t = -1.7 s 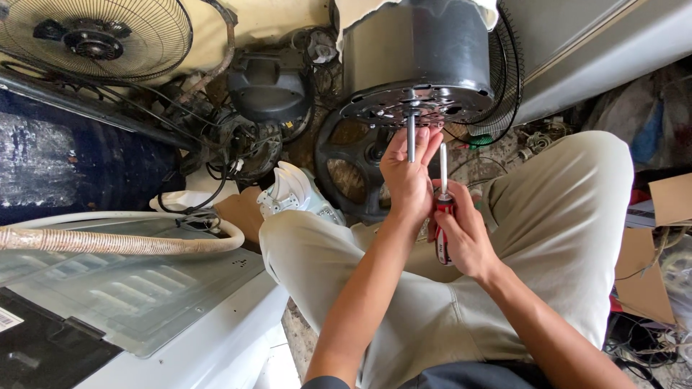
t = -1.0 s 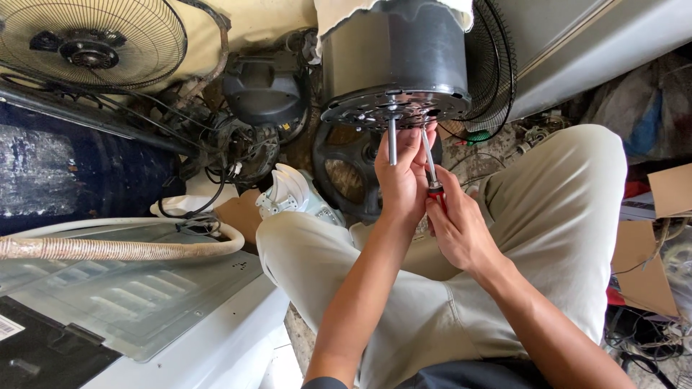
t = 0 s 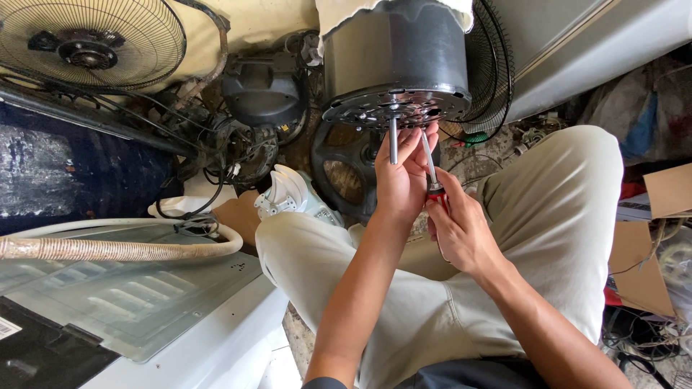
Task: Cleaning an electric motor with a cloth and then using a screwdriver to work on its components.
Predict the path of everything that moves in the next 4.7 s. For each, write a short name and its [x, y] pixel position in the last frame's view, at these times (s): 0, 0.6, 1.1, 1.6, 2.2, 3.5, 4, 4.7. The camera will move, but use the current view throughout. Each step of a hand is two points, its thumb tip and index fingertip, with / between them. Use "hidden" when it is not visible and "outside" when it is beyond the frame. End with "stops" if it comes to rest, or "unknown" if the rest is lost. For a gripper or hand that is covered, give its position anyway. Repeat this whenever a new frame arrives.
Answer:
left hand: [419, 132]/[413, 129] [418, 131]/[412, 125] [421, 129]/[412, 127] [419, 128]/[411, 125] [423, 135]/[413, 125] [431, 152]/[440, 155] [438, 155]/[449, 150] [429, 159]/[439, 157]
right hand: [433, 205]/[424, 168] [425, 203]/[430, 169] [439, 192]/[422, 183] [438, 194]/[427, 190] [447, 185]/[424, 189] [447, 184]/[417, 189] [447, 183]/[418, 192] [440, 193]/[418, 195]

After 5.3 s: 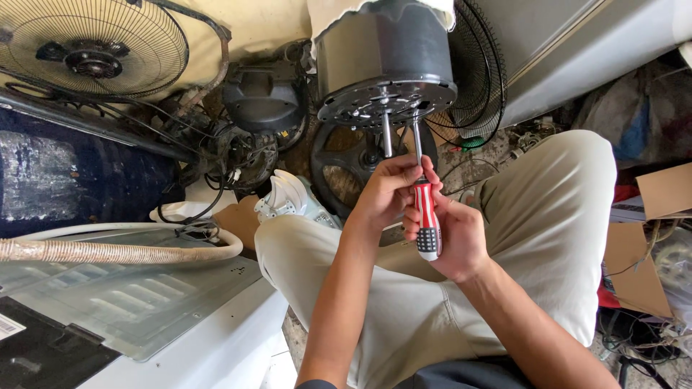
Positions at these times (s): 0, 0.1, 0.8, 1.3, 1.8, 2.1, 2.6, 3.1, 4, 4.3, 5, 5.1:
right hand: [434, 187]/[405, 195] [418, 206]/[410, 199] [415, 199]/[411, 205] [431, 194]/[408, 204] [441, 187]/[416, 199] [429, 201]/[415, 205] [426, 189]/[407, 197] [434, 186]/[408, 196] [430, 193]/[407, 197] [436, 190]/[410, 198] [444, 188]/[418, 206] [441, 191]/[412, 210]

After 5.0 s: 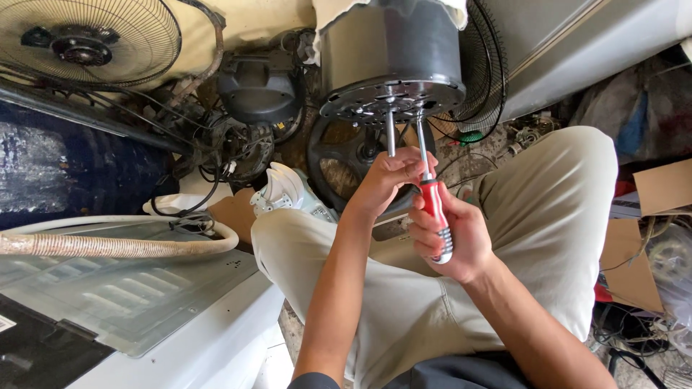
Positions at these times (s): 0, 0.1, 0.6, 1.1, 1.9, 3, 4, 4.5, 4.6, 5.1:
screwdriver with stars-and-stripes handle: [429, 191] [426, 195] [432, 193] [423, 196] [429, 189] [432, 189] [415, 217] [338, 181] [336, 171] [336, 162]
left hand: [428, 164]/[432, 162] [425, 162]/[433, 162] [424, 163]/[425, 165] [423, 168]/[428, 166] [424, 162]/[436, 165] [424, 164]/[430, 163] [415, 184]/[424, 195] [344, 142]/[345, 142] [350, 138]/[339, 122] [353, 131]/[349, 123]
right hand: [443, 184]/[417, 203] [440, 188]/[410, 206] [442, 188]/[423, 196] [430, 195]/[408, 204] [438, 179]/[417, 193] [443, 182]/[421, 193] [430, 211]/[403, 231] [421, 143]/[434, 130] [412, 129]/[425, 118] [418, 127]/[425, 114]

